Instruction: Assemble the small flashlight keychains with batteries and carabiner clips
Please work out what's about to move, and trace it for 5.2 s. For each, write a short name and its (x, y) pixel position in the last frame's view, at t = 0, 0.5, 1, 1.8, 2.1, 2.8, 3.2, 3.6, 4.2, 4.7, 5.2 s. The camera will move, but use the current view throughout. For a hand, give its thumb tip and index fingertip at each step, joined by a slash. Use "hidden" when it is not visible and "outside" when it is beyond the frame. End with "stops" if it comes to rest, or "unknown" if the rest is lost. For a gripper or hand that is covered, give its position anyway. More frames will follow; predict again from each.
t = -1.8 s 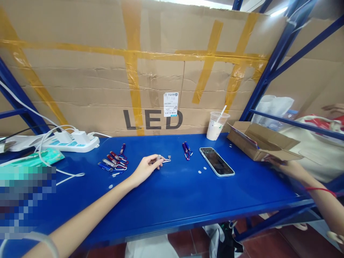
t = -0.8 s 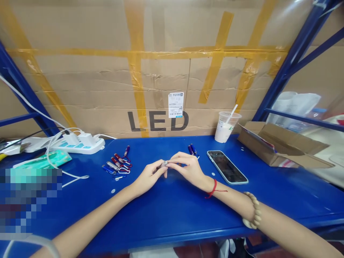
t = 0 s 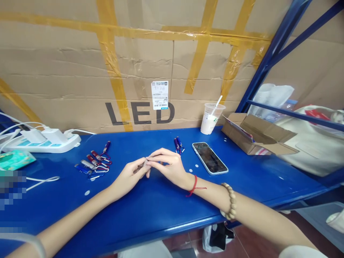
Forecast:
silver mini flashlight: (144, 163) (145, 165) (145, 166) (145, 167) (146, 165) (136, 156) (141, 158) (147, 161) (149, 170) stops
small silver end cap: hidden hidden hidden hidden hidden hidden (160, 155) (151, 159) (154, 168) stops
left hand: (152, 163)/(149, 172) (154, 165)/(148, 173) (154, 166)/(150, 172) (154, 167)/(149, 174) (154, 163)/(149, 173) (146, 154)/(143, 163) (145, 156)/(147, 162) (149, 162)/(151, 164) (150, 170)/(154, 172) (151, 171)/(154, 173) (152, 170)/(154, 168)
right hand: (148, 162)/(146, 163) (148, 165)/(149, 166) (149, 165)/(150, 164) (151, 165)/(154, 168) (151, 162)/(151, 164) (157, 156)/(154, 153) (160, 154)/(158, 155) (152, 158)/(151, 158) (152, 167)/(157, 169) stops

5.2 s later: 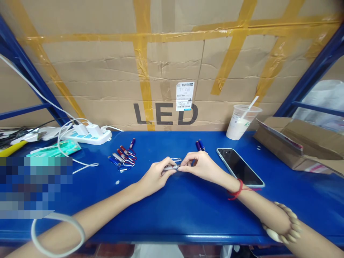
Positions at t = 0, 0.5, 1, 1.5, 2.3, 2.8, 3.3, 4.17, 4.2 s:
silver mini flashlight: (171, 168) (170, 167) (172, 172) (171, 172) (168, 167) (158, 156) (163, 159) (168, 164) (168, 164)
small silver end cap: (178, 168) (178, 165) (179, 171) (178, 171) (175, 164) (159, 150) (165, 154) (170, 160) (170, 160)
left hand: (175, 170)/(177, 168) (177, 167)/(178, 166) (177, 174)/(175, 174) (175, 173)/(173, 175) (176, 167)/(176, 162) (172, 158)/(163, 159) (171, 159)/(164, 166) (175, 163)/(169, 170) (175, 164)/(169, 170)
right hand: (177, 168)/(180, 169) (182, 165)/(179, 166) (179, 170)/(181, 170) (176, 169)/(179, 171) (181, 155)/(180, 159) (176, 166)/(177, 167) (174, 168)/(170, 164) (175, 167)/(178, 171) (175, 167)/(178, 171)

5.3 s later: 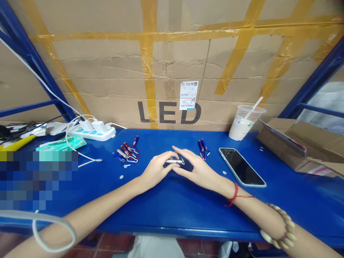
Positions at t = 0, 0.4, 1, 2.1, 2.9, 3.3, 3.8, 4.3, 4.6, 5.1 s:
silver mini flashlight: (174, 161) (175, 159) (176, 161) (158, 150) (165, 155) (167, 154) (169, 155) (169, 155) (169, 153) (167, 160)
left hand: (178, 163)/(178, 160) (174, 159)/(170, 153) (163, 147)/(164, 148) (151, 136)/(156, 140) (152, 136)/(161, 143) (155, 137)/(163, 143) (164, 144)/(163, 149) (164, 145)/(160, 154) (155, 135)/(160, 145) (156, 136)/(164, 146)
right hand: (176, 167)/(172, 145) (178, 160)/(170, 152) (176, 163)/(169, 159) (155, 149)/(156, 149) (159, 153)/(157, 152) (162, 149)/(159, 151) (164, 156)/(159, 142) (164, 155)/(162, 145) (167, 150)/(162, 149) (162, 159)/(167, 161)

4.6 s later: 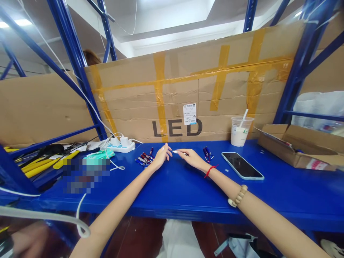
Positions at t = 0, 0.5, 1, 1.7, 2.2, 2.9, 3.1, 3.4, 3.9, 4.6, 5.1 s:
silver mini flashlight: (178, 152) (179, 157) (178, 158) (179, 158) (178, 158) (180, 154) (189, 153) (196, 152) (198, 153) stops
blue flashlight keychain: (151, 151) (151, 151) (151, 151) (151, 151) (151, 151) (151, 150) (151, 150) (151, 150) (166, 147) (177, 155) (178, 156)
left hand: (167, 142)/(171, 150) (168, 143)/(175, 151) (167, 143)/(173, 150) (170, 144)/(176, 152) (166, 143)/(173, 150) (164, 143)/(166, 145) (151, 146)/(150, 149) (152, 151)/(150, 153) (167, 150)/(164, 154) (171, 148)/(170, 156) (163, 146)/(167, 150)
right hand: (177, 152)/(173, 153) (174, 159)/(178, 163) (175, 157)/(177, 164) (175, 160)/(177, 163) (178, 154)/(180, 162) (183, 151)/(181, 153) (192, 155)/(193, 156) (198, 155)/(199, 156) (177, 149)/(176, 155) (174, 155)/(172, 155) (174, 153)/(173, 157)

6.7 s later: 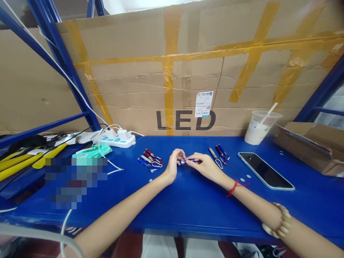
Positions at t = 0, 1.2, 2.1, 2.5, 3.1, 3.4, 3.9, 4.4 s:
blue flashlight keychain: (191, 161) (188, 161) (193, 162) (191, 163) (200, 159) (210, 152) (213, 153) (216, 155)
red flashlight keychain: (149, 153) (149, 153) (149, 153) (149, 153) (150, 153) (151, 153) (167, 158) (181, 166)
left hand: (179, 150)/(184, 155) (179, 151)/(184, 155) (177, 150)/(183, 156) (174, 146)/(182, 153) (166, 139)/(169, 137) (148, 148)/(153, 148) (160, 156)/(162, 156) (178, 166)/(177, 165)
right hand: (186, 161)/(184, 161) (186, 159)/(184, 163) (187, 160)/(186, 161) (186, 162)/(183, 161) (201, 160)/(202, 159) (213, 157)/(213, 158) (196, 154)/(196, 155) (188, 166)/(184, 164)

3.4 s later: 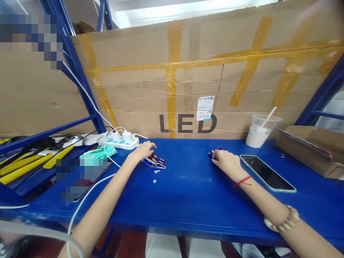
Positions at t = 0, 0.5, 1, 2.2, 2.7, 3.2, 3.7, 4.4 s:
blue flashlight keychain: (211, 154) (214, 155) (218, 157) (218, 157) (218, 157) hidden hidden hidden
red flashlight keychain: (154, 155) (170, 160) (183, 167) (187, 165) (194, 152) (216, 151) (217, 150) (195, 151)
left hand: (151, 150)/(156, 150) (163, 158)/(165, 158) (181, 168)/(180, 166) (183, 165)/(180, 165) (184, 160)/(181, 153) (228, 188)/(224, 184) (236, 190)/(231, 189) (234, 184)/(230, 184)
right hand: (215, 159)/(214, 160) (198, 156)/(198, 158) (190, 168)/(186, 166) (198, 164)/(187, 164) (200, 160)/(195, 157) (217, 143)/(218, 150) (220, 142)/(219, 149) (197, 152)/(196, 156)

